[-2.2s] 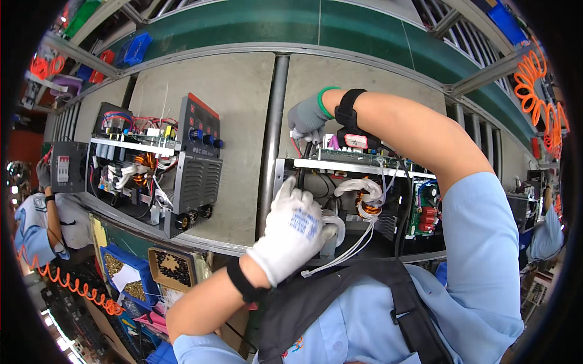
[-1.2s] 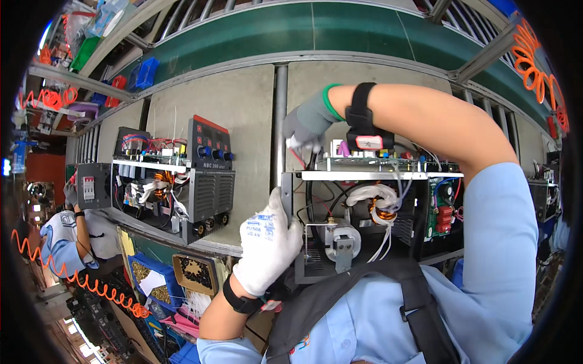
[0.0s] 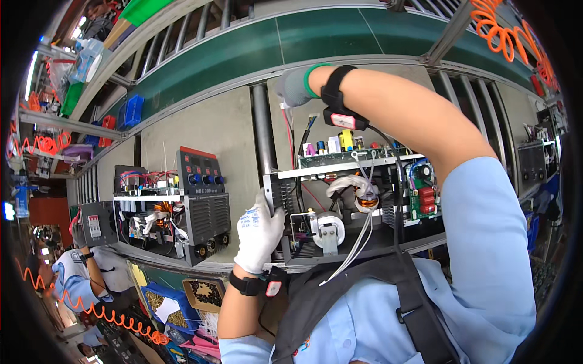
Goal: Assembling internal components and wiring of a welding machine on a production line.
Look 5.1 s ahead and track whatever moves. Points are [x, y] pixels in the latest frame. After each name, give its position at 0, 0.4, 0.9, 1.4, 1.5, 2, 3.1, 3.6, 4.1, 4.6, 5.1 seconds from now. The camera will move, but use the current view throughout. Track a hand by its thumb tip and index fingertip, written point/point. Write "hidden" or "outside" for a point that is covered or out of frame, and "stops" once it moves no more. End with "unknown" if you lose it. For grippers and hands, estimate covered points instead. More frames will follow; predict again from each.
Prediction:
long white wire pair: [355, 249] [355, 249] [354, 248] [341, 215] [330, 214] [346, 186] [316, 189] [319, 192] [320, 198] [319, 195] [316, 205]
left hand: [277, 211]/[263, 188] [334, 172]/[326, 165] [323, 203]/[325, 191] [322, 215]/[316, 194] [307, 207]/[306, 193] [325, 189]/[336, 170] [310, 188]/[308, 180] [311, 190]/[312, 194] [314, 200]/[319, 195] [311, 194]/[314, 193] [306, 193]/[309, 192]
right hand: [292, 105]/[295, 100] [393, 173]/[393, 165] [380, 205]/[373, 196] [350, 212]/[354, 208] [346, 212]/[350, 207] [360, 207]/[359, 201] [328, 211]/[313, 189] [460, 130]/[455, 105] [442, 149]/[443, 125] [442, 137]/[450, 109] [445, 144]/[445, 115]

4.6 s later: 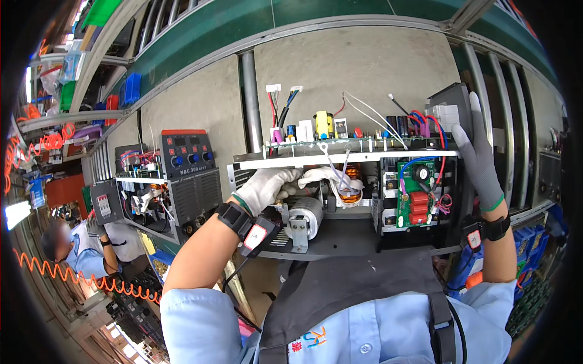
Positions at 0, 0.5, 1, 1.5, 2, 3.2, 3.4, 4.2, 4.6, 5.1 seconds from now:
black ring sensor with twisted red lead: hidden hidden hidden hidden hidden outside outside outside [323, 352] [358, 298]
left hand: [296, 175]/[300, 175] [292, 174]/[295, 173] [333, 180]/[326, 170] [333, 196]/[334, 182] [288, 192]/[287, 159] [413, 362]/[418, 356] [408, 361]/[414, 355] outside outside [345, 312]/[347, 286]
right hand: [458, 129]/[474, 95] [461, 137]/[467, 101] [462, 132]/[465, 95] [342, 173]/[352, 168] [419, 300]/[426, 289] outside/[437, 363] outside outside [316, 356]/[309, 344] [354, 299]/[347, 283]

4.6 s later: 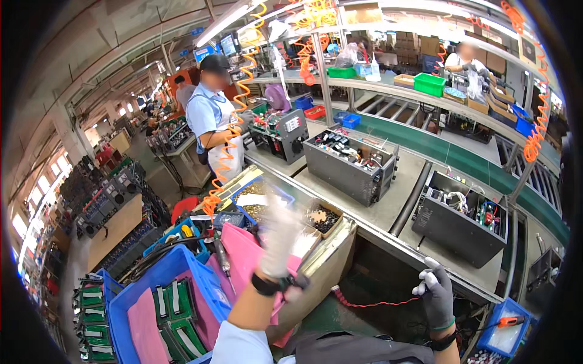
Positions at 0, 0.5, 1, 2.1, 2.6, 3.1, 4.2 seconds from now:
black ring sensor with twisted red lead: [428, 284] [456, 245] [462, 195] [453, 202] [447, 207] [441, 204] [438, 205]
left hand: [361, 262]/[360, 241] [450, 250]/[448, 245] [443, 193]/[447, 192] [456, 191]/[455, 190] [450, 202]/[452, 203] [444, 201]/[444, 203] [440, 212]/[442, 214]
right hand: [429, 275]/[428, 259] [462, 230]/[457, 226] [462, 194]/[460, 191] [461, 188]/[461, 193] [487, 203]/[492, 200] [483, 218]/[491, 207] [471, 214]/[471, 214]

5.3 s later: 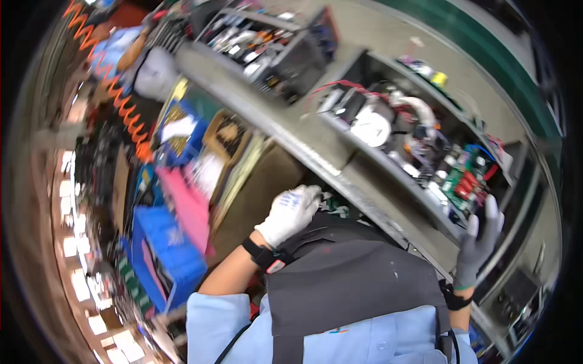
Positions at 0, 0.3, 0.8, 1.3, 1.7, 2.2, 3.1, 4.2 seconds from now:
left hand: [314, 207]/[314, 197] [243, 207]/[244, 203] [249, 147]/[247, 134] [238, 115]/[232, 108] [265, 152]/[263, 141] [318, 186]/[318, 178] [407, 248]/[408, 238] [318, 268]/[333, 263]
right hand: [475, 217]/[487, 197] [488, 212]/[499, 197] [363, 242]/[368, 239] [406, 351]/[406, 351] [452, 354]/[450, 353] [460, 330]/[464, 327] [471, 349]/[476, 347] [367, 259]/[372, 250]

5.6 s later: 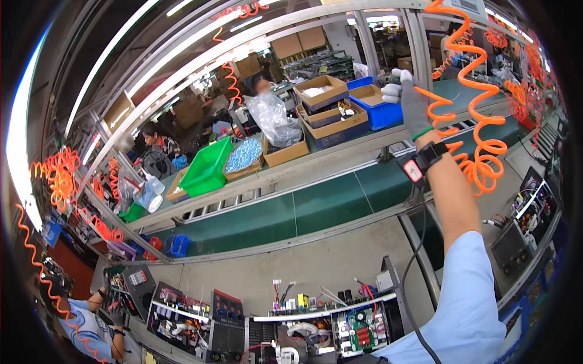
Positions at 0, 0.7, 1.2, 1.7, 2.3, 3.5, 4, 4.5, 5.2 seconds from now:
pneumatic screwdriver with orange coiled hose: [399, 91] outside outside outside [419, 347] [435, 313] [397, 299] [360, 293] [291, 318]
left hand: outside outside outside outside/[309, 363] outside/[326, 360] [278, 331]/[289, 322] [316, 343]/[309, 324] [310, 331]/[309, 325] [321, 339]/[317, 332]
right hand: [404, 72]/[391, 74] outside outside outside/[415, 347] [415, 355]/[418, 323] [441, 300]/[441, 279] [377, 302]/[387, 282] [339, 307]/[341, 286] [293, 333]/[285, 314]

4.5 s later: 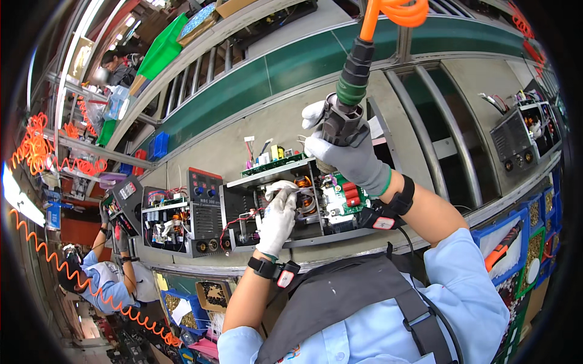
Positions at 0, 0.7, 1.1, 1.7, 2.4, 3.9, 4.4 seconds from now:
pneumatic screwdriver with orange coiled hose: [339, 123] [255, 165] [276, 120] [260, 174] [295, 131] [280, 148] [352, 185]
left hand: [293, 196]/[293, 189] [307, 204]/[301, 196] [310, 204]/[301, 182] [309, 206]/[305, 197] [307, 206]/[301, 182] [277, 193]/[272, 184] [277, 223]/[289, 214]
right hand: [314, 143]/[312, 113] [260, 185]/[247, 160] [260, 146]/[257, 125] [263, 197]/[246, 172] [282, 165]/[265, 134] [275, 177]/[255, 153] [303, 240]/[298, 158]

